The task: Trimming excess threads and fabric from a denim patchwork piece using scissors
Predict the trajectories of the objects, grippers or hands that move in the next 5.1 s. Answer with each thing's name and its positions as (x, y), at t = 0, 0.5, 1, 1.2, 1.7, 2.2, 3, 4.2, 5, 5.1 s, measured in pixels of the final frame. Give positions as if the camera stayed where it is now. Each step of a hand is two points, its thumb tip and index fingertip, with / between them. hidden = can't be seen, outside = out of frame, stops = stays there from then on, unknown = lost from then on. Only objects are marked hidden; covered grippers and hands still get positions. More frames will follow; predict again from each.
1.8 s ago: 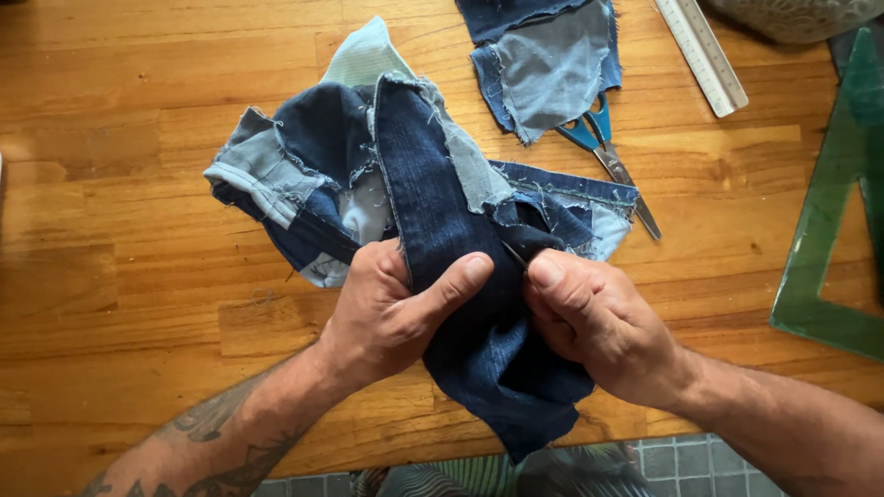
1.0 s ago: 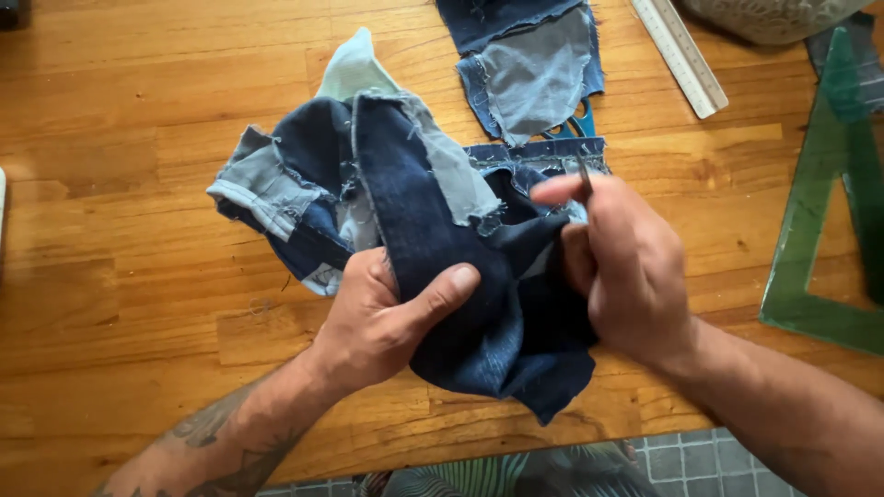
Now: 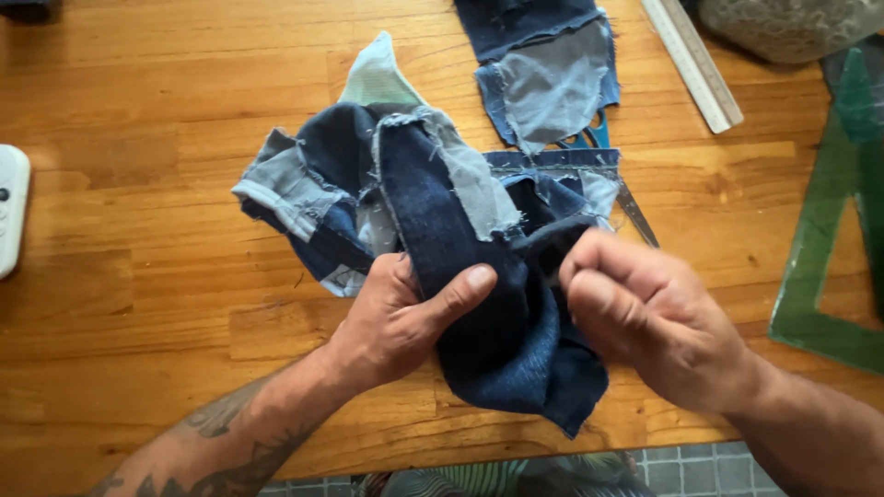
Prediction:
large denim patchwork piece: (442, 242) (439, 240) (438, 241) (440, 242) (444, 240) (451, 245) (448, 249) (466, 246) stops
purple thread snips: (564, 273) (548, 284) (543, 280) (540, 278) (571, 257) (571, 282) (543, 277) (653, 223) (558, 284) (548, 286)
left hand: (482, 278)/(477, 295) (483, 280)/(479, 295) (484, 284)/(479, 300) (485, 283)/(475, 306) (484, 286)/(466, 312) (488, 295)/(474, 317) (491, 301)/(486, 317) (485, 289)/(457, 311) (489, 287)/(497, 294) (491, 296)/(490, 310)
right hand: (583, 276)/(576, 295) (550, 273)/(571, 330) (552, 269)/(572, 319) (549, 271)/(575, 325) (542, 276)/(560, 290) (579, 272)/(585, 300) (542, 290)/(592, 324) (590, 223)/(596, 219) (561, 303)/(590, 337) (551, 297)/(593, 333)

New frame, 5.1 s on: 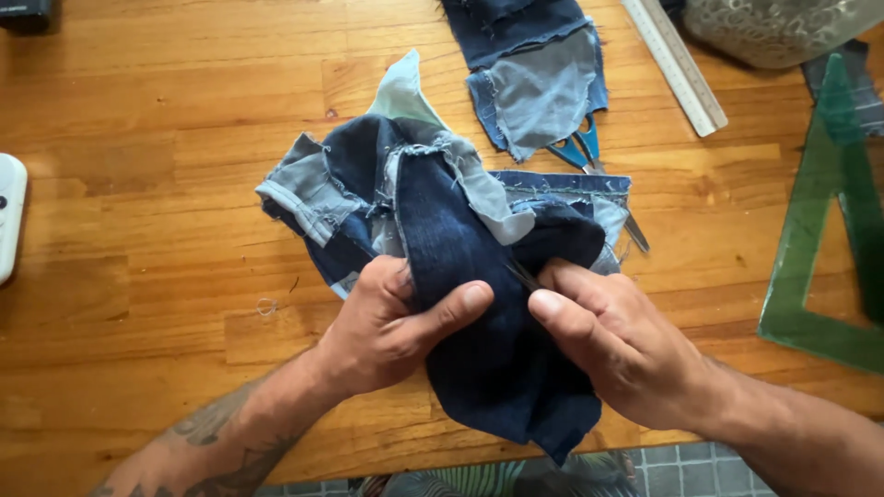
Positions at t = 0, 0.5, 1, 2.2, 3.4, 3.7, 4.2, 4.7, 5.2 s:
large denim patchwork piece: (453, 253) (453, 255) (453, 256) (456, 257) (455, 259) (453, 266) (460, 283) (462, 263) (452, 271)
purple thread snips: (537, 287) (530, 278) (531, 278) (536, 277) (532, 271) (587, 276) (585, 297) (620, 222) (527, 291)
left hand: (481, 298)/(480, 311) (490, 303)/(478, 320) (490, 306)/(473, 322) (483, 301)/(479, 315) (494, 318)/(451, 332) (487, 315)/(483, 319) (483, 305)/(423, 328) (478, 281)/(460, 298) (492, 304)/(470, 307)
right hand: (540, 298)/(582, 333) (533, 292)/(577, 326) (533, 294)/(580, 330) (538, 289)/(581, 325) (528, 287)/(570, 321) (539, 300)/(565, 281) (531, 298)/(536, 277) (572, 230)/(576, 227) (531, 312)/(565, 337)

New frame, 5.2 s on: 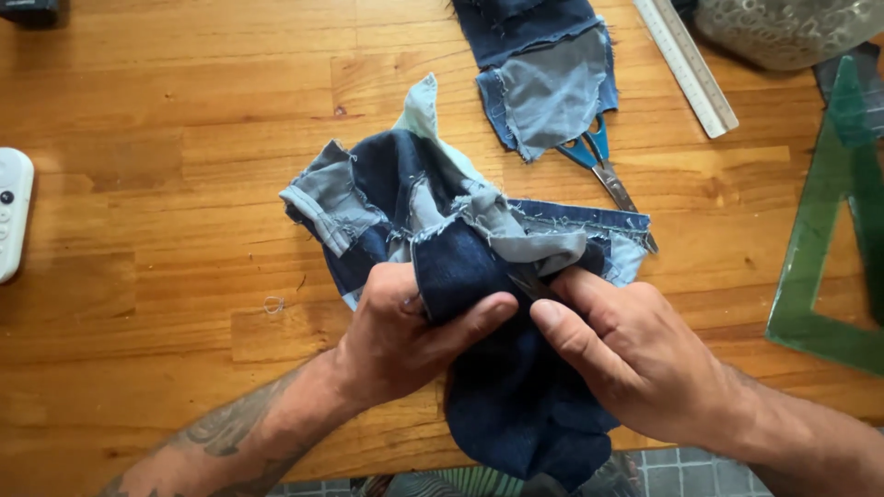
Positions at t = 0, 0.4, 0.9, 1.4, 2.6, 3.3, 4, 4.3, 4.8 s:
large denim patchwork piece: (466, 272) (471, 273) (476, 274) (477, 277) (498, 279) stops
purple thread snips: (539, 293) (541, 289) (543, 292) (540, 292) (619, 210) (549, 284) (542, 278) stops
left hand: (505, 305)/(483, 308) (507, 309)/(479, 314) (508, 310)/(500, 300) (507, 317)/(507, 298) (497, 300)/(439, 330) (508, 314)/(489, 307) (505, 314)/(479, 311) (508, 315)/(484, 309) (510, 321)/(488, 317)
right hand: (543, 313)/(576, 339) (541, 310)/(564, 336) (541, 311)/(567, 337) (534, 313)/(559, 334) (571, 211)/(596, 199) (540, 301)/(579, 333) stops

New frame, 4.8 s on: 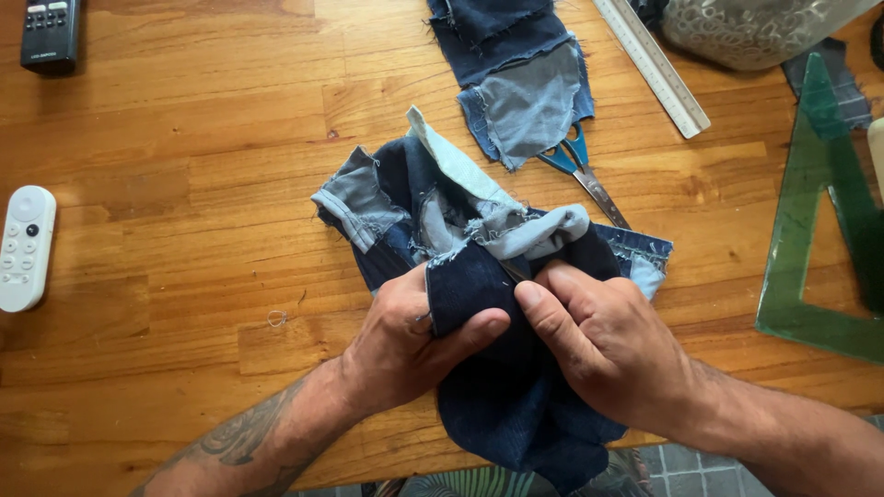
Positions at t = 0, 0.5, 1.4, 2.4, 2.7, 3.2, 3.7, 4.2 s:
purple thread snips: (525, 279) (526, 281) (574, 239) (542, 275) (544, 276) (541, 275) (540, 274) (542, 289)
left hand: (494, 320)/(475, 318) (493, 319)/(471, 315) (484, 308)/(471, 303) (494, 317)/(487, 294) (493, 319)/(497, 279) (494, 320)/(498, 272) (496, 331)/(496, 294) (447, 276)/(436, 266)
right hand: (526, 297)/(567, 332) (525, 300)/(565, 331) (546, 247)/(529, 227) (520, 286)/(556, 311) (519, 288)/(561, 309) (519, 286)/(554, 311) (517, 286)/(551, 309) (511, 308)/(546, 309)

